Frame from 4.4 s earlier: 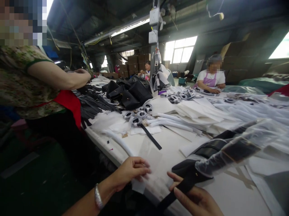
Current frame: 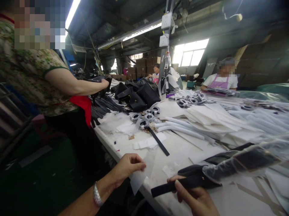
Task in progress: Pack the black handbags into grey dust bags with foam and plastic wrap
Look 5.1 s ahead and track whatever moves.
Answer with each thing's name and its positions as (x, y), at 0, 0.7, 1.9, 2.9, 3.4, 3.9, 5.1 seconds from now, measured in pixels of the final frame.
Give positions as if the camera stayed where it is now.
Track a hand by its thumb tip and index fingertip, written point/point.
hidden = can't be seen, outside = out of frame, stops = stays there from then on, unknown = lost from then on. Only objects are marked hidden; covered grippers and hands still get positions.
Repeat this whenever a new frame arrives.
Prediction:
translucent plastic strap sleeve: (139, 177) (139, 205) (173, 192) (179, 185) (185, 181) (187, 182) hidden
left hand: (148, 164)/(143, 165) (150, 195)/(145, 191) (192, 182)/(188, 182) (182, 177)/(183, 178) (179, 180)/(188, 180) (189, 199)/(192, 193) unknown
right hand: (175, 180)/(170, 183) (173, 177)/(170, 178) (205, 188)/(189, 183) (192, 176)/(187, 197) (192, 177)/(187, 199) (194, 178)/(187, 202) outside

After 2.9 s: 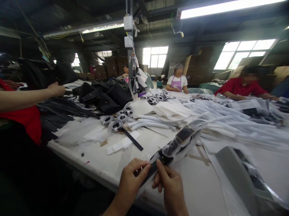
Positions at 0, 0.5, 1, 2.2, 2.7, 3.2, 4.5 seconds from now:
translucent plastic strap sleeve: (148, 173) (152, 168) (153, 168) hidden hidden (154, 170) (156, 174)
left hand: (150, 165)/(151, 166) (147, 169)/(153, 166) (153, 181)/(157, 175) unknown
right hand: (157, 161)/(155, 180) (157, 162)/(155, 181) (157, 163)/(154, 184) (265, 185)/(266, 178) outside/(288, 198) (262, 212)/(261, 214) (159, 174)/(155, 178)

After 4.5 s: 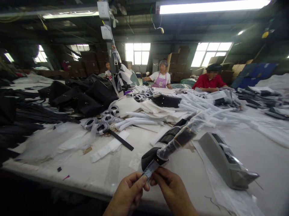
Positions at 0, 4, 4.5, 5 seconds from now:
translucent plastic strap sleeve: hidden (114, 145) (112, 145) (122, 161)
left hand: (147, 175)/(147, 188) (112, 142)/(110, 141) (112, 140)/(112, 140) (123, 160)/(120, 156)

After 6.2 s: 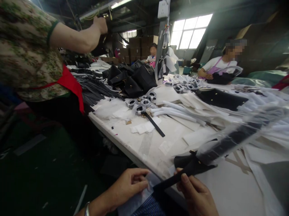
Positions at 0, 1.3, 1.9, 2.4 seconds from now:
black handbag with plastic-wrapped handle: (224, 147) (222, 145) (223, 145) (215, 145)
translucent plastic strap sleeve: (138, 197) (149, 188) (150, 187) (177, 176)
left hand: (151, 183)/(152, 179) (151, 187)/(150, 187) (154, 184)/(154, 186) (182, 170)/(181, 173)
right hand: (180, 174)/(174, 175) (178, 173)/(177, 181) (177, 173)/(175, 177) (194, 173)/(178, 173)

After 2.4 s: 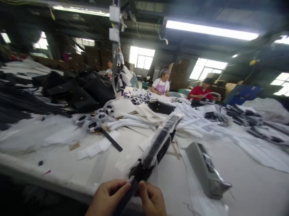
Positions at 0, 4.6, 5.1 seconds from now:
black handbag with plastic-wrapped handle: (156, 147) (158, 151) (163, 152)
translucent plastic strap sleeve: (128, 193) (136, 184) (135, 193)
left hand: (132, 184)/(134, 186) (140, 189)/(136, 191) (141, 194)/(141, 196)
right hand: (140, 182)/(130, 189) (212, 198)/(212, 198) (140, 181)/(141, 197)

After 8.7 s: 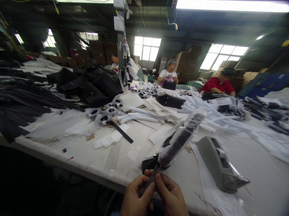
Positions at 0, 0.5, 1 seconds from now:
black handbag with plastic-wrapped handle: (174, 144) (173, 144) (178, 148)
left hand: (157, 181)/(155, 187) (154, 187)/(155, 195) (156, 186)/(157, 187)
right hand: (158, 173)/(148, 172) (163, 177)/(157, 176) (165, 178)/(158, 177)

